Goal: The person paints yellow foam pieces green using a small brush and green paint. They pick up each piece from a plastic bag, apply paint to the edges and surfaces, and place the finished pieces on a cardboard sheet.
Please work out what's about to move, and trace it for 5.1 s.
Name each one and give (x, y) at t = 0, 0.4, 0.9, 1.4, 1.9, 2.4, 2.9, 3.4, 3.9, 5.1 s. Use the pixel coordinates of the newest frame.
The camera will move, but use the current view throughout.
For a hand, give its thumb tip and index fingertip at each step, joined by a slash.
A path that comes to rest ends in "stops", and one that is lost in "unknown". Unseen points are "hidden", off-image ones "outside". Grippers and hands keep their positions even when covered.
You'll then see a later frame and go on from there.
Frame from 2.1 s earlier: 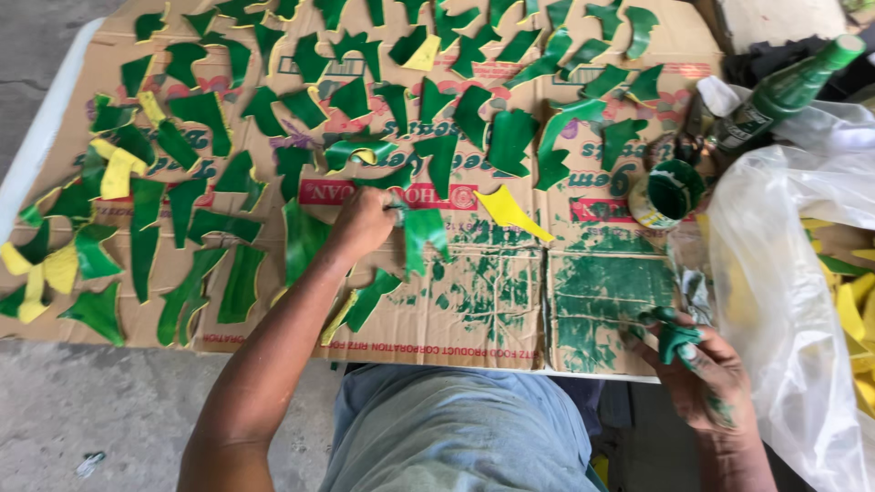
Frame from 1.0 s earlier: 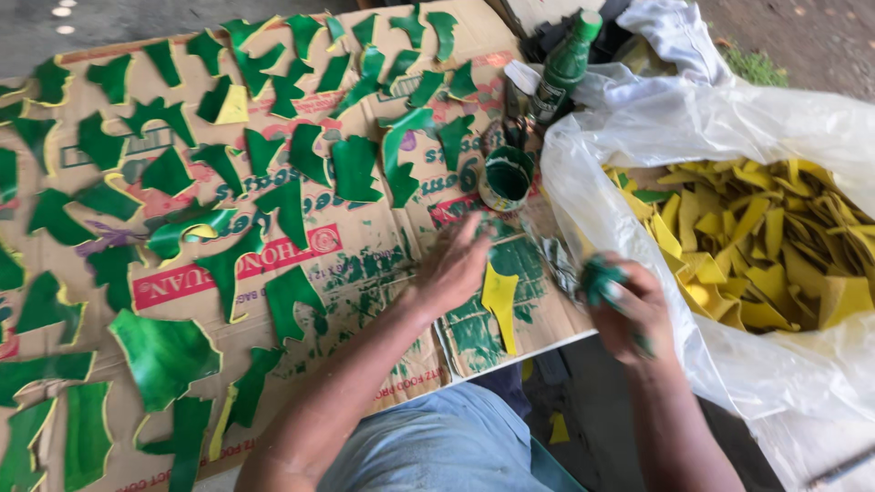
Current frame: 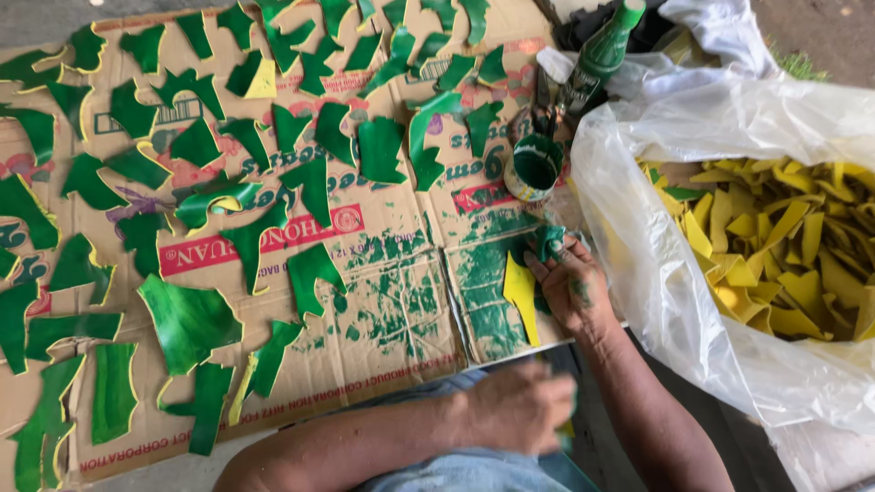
tapered pointed foam piece: (520, 288) (495, 244) (494, 246) (496, 242) (498, 250) (487, 247) (495, 254) stops
green paint-soaked sponge: (548, 242) (562, 242) (505, 244) (516, 223) hidden hidden hidden hidden (512, 271) (503, 359)
left hand: (550, 394)/(547, 372) (484, 301)/(491, 302) (477, 302)/(479, 285) (474, 297)/(478, 276) (456, 290)/(454, 256) (467, 299)/(459, 242) (465, 303)/(461, 243) (469, 299)/(461, 243) (466, 296)/(454, 237) (474, 278)/(455, 234)
right hand: (556, 246)/(552, 238) (570, 243)/(564, 240) (510, 250)/(503, 239) (518, 222)/(517, 212) (494, 315)/(484, 303) (490, 263)/(484, 250) (520, 244)/(515, 233) (517, 251)/(513, 239) (511, 282)/(510, 268) (517, 369)/(508, 356)

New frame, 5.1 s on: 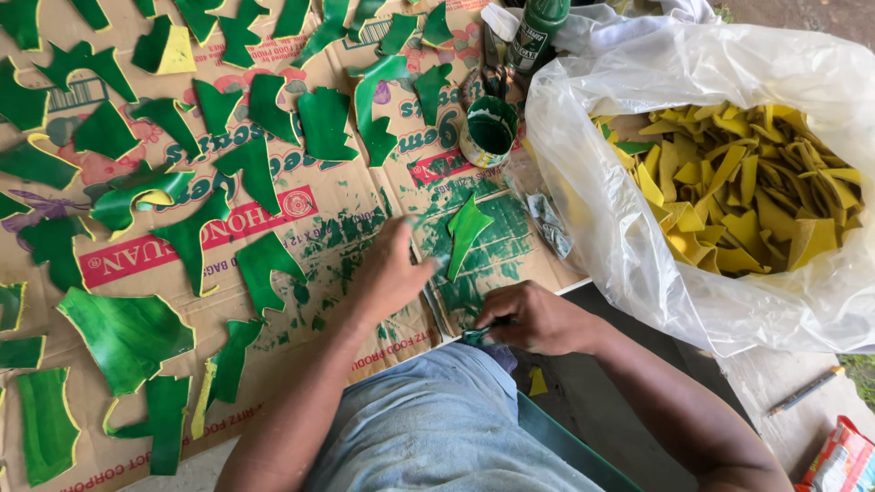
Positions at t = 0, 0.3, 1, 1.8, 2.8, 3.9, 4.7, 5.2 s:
tapered pointed foam piece: (466, 230) (459, 233) (310, 226) (342, 227) stops
green paint-soaked sponge: (476, 333) (497, 310) (511, 306) (513, 253) (432, 239) (416, 264) (418, 271) (418, 261)
rectangular green foam piece: (48, 425) (48, 425) (48, 425) (48, 425) (48, 425) (48, 425) outside (48, 456)
left hand: (437, 256)/(411, 213) (464, 253)/(447, 228) (349, 267)/(314, 229) (419, 399)/(428, 386) outside outside outside outside
right hand: (491, 341)/(480, 329) (513, 318)/(502, 303) (516, 311)/(510, 300) (525, 256)/(520, 250) (442, 238)/(441, 240) (428, 268)/(425, 263) (432, 272)/(426, 264) (430, 264)/(422, 254)

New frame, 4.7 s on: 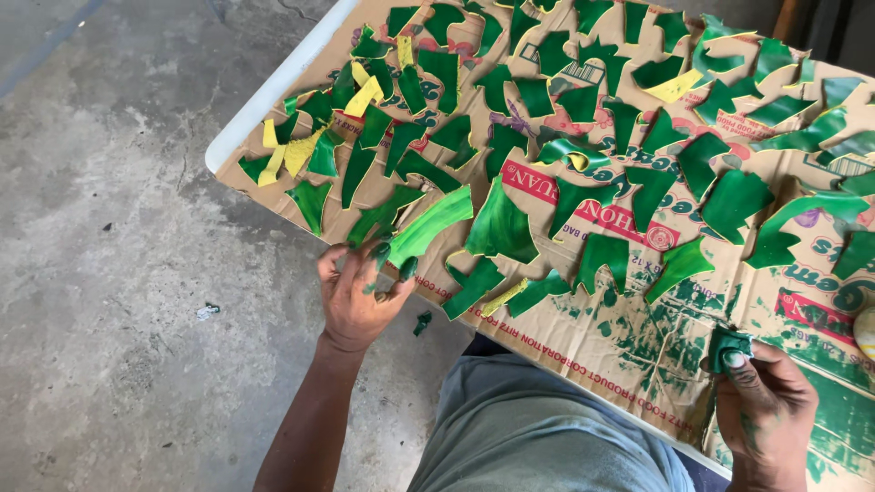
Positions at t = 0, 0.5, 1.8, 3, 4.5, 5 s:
green paint-soaked sponge: (729, 350) (739, 343) outside outside outside outside
paint-stained white rag: outside outside outside outside outside (848, 419)
left hand: (408, 271)/(381, 244) (422, 268)/(399, 226) outside (811, 429)/(803, 408) outside (843, 419)/(874, 417)
right hand: (741, 363)/(744, 352) (750, 356)/(753, 342) outside outside outside outside

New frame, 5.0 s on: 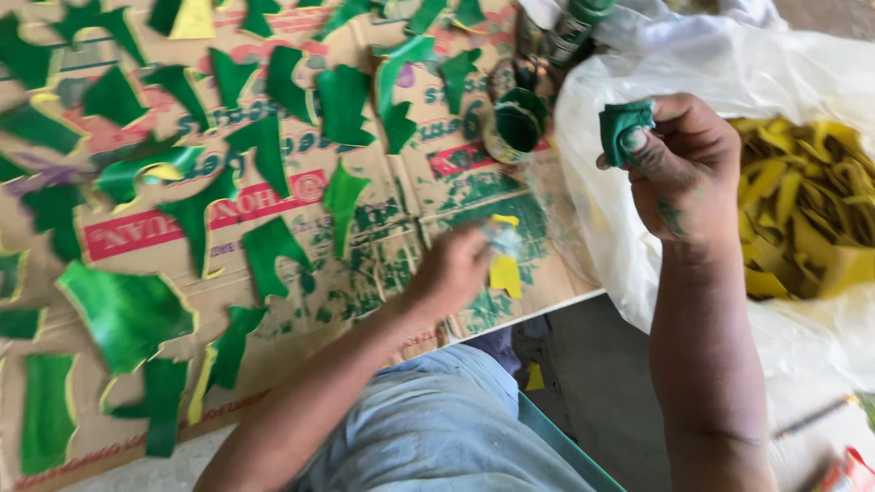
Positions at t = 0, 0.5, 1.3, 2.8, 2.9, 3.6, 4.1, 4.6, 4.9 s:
green paint-soaked sponge: (625, 131) (645, 271) (551, 185) stops
paint-stained white rag: (502, 239) (517, 223) (515, 215) (566, 388) (574, 408) (496, 240) (546, 343) (585, 423) (565, 339)
left hand: (495, 250)/(505, 235) (514, 228)/(515, 217) (509, 218)/(512, 204) (488, 283)/(484, 223) (485, 281)/(483, 222) (480, 282)/(469, 204) (471, 298)/(482, 224) (471, 302)/(485, 221) (486, 281)/(483, 216)
right hand: (633, 140)/(637, 125) (695, 279)/(683, 262) (571, 190)/(570, 178) (599, 396)/(589, 388) (585, 406)/(577, 394) (503, 247)/(493, 236) (502, 270)/(494, 263) (580, 417)/(573, 409) (577, 350)/(568, 331)

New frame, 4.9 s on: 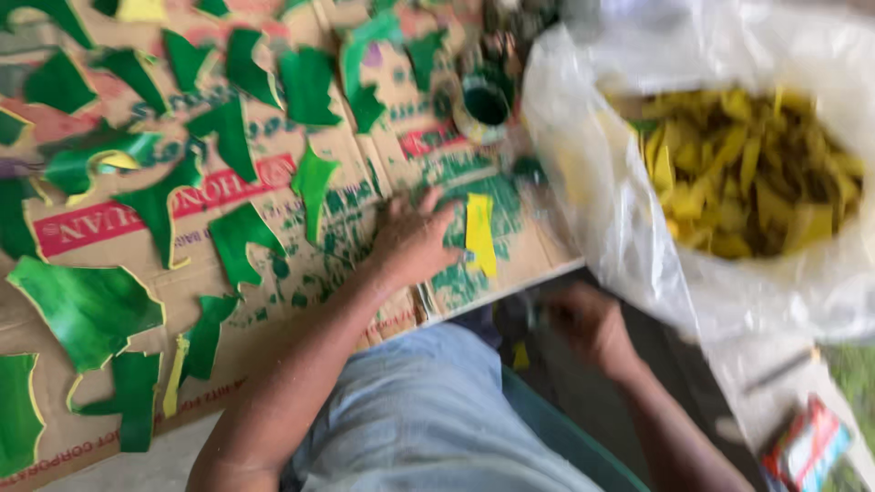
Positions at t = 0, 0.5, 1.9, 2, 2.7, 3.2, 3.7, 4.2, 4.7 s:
wide yellow foam strip: (480, 234) (480, 234) (673, 379) (685, 274) (411, 183) (411, 170) (384, 176) stops
paint-stained white rag: (541, 316) hidden hidden hidden (566, 383) (629, 308) (699, 226) (774, 137) (546, 247)
narrow yellow foam strip: hidden hidden hidden hidden hidden hidden hidden (779, 100) (488, 234)
left hand: (460, 265)/(453, 200) (453, 258)/(435, 183) (671, 362)/(683, 351) (672, 345)/(686, 329) (433, 154)/(425, 141) (452, 180)/(447, 154) (482, 217)/(485, 191) (495, 206)/(494, 189) (485, 231)/(473, 180)
right hand: (553, 326)/(544, 308) (462, 193)/(456, 188) (560, 364)/(548, 356) (555, 366)/(541, 355) (570, 388)/(552, 377) (732, 167)/(744, 179) (685, 171)/(710, 173) (774, 133)/(755, 136) (541, 251)/(532, 242)

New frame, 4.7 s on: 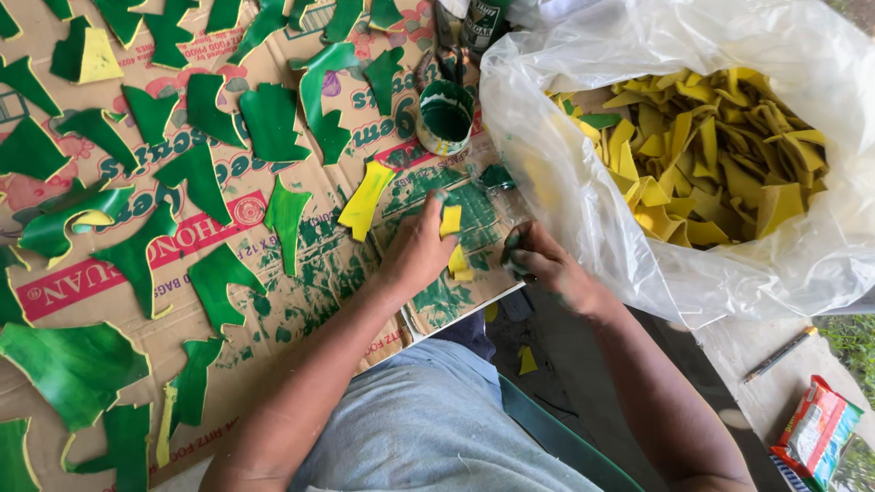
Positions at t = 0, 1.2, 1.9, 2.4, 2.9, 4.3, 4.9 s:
paint-stained white rag: (517, 250) hidden hidden (529, 337) (443, 245) (503, 344) (512, 351)
narrow yellow foam strip: (454, 242) (438, 249) (438, 249) (438, 249) (438, 249) (450, 280) (608, 362)
left hand: (460, 238)/(443, 189) (442, 280)/(415, 216) (434, 293)/(431, 233) (443, 278)/(430, 229) (438, 282)/(419, 214) (454, 258)/(444, 241) (586, 326)/(598, 315)
right hand: (511, 254)/(503, 246) (434, 212)/(431, 202) (457, 292)/(450, 283) (541, 336)/(529, 319) (451, 260)/(443, 249) (506, 355)/(498, 349) (519, 351)/(508, 345)

